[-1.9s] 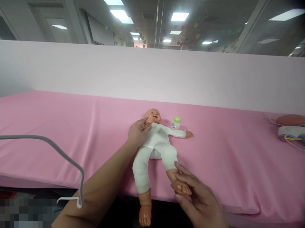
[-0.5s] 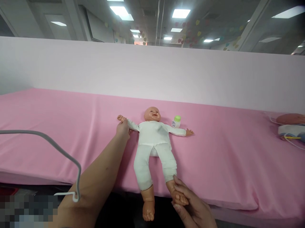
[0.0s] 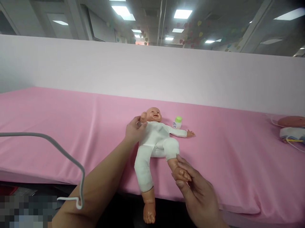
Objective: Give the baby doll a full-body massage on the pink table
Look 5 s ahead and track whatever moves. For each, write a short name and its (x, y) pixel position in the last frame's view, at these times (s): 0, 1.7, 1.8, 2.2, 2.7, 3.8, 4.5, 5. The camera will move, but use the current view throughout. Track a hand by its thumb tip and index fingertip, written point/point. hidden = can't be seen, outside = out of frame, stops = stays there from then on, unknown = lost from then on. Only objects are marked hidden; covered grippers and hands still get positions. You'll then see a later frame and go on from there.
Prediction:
left hand: (145, 123)/(143, 120) (133, 116)/(133, 114) (143, 120)/(143, 115) (153, 133)/(157, 127) (135, 117)/(135, 116) (153, 131)/(156, 125) (129, 118)/(130, 119) (125, 119)/(126, 121)
right hand: (177, 179)/(178, 161) (176, 200)/(175, 183) (176, 191)/(175, 175) (163, 157)/(163, 146) (174, 188)/(173, 173) (173, 161)/(172, 149) (180, 185)/(178, 168) (178, 205)/(176, 187)

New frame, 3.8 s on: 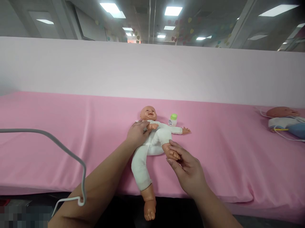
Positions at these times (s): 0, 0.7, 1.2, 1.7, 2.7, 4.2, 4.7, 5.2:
left hand: (149, 130)/(152, 124) (124, 119)/(125, 120) (120, 120)/(122, 122) (149, 128)/(149, 121) (122, 122)/(122, 123) (121, 117)/(121, 119) (122, 120)/(107, 119) (124, 119)/(116, 113)
right hand: (169, 159)/(168, 147) (178, 182)/(175, 166) (177, 202)/(174, 184) (169, 163)/(169, 150) (176, 204)/(173, 186) (178, 199)/(176, 184) (177, 203)/(170, 189) (181, 210)/(179, 191)

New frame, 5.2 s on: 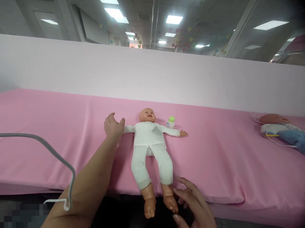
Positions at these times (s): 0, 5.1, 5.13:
left hand: (124, 120)/(116, 114) (139, 161)/(142, 154) (137, 160)/(140, 153)
right hand: (175, 210)/(174, 191) (148, 146)/(147, 131) (148, 146)/(147, 131)

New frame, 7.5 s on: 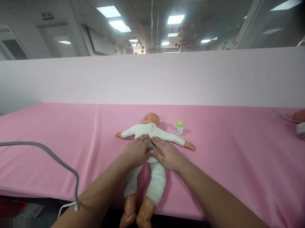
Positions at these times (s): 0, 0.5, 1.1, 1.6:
left hand: (151, 148)/(151, 138) (149, 140)/(150, 133) (149, 135)/(150, 130) (148, 131)/(149, 127)
right hand: (149, 152)/(151, 138) (148, 144)/(151, 134) (151, 137)/(153, 128) (152, 132)/(153, 127)

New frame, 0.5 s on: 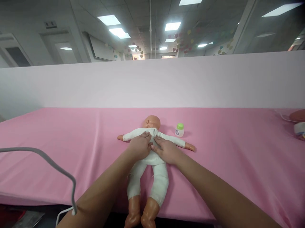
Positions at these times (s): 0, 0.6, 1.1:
left hand: (151, 142)/(151, 135) (151, 137)/(152, 132) (150, 133)/(151, 130)
right hand: (150, 145)/(153, 136) (153, 139)/(154, 131) (154, 135)/(155, 130)

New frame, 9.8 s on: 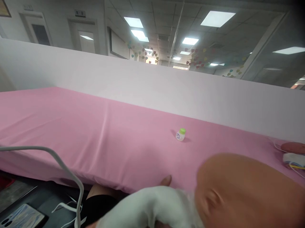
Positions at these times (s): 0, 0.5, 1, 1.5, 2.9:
baby doll in white outfit: hidden (165, 168) (157, 149) stops

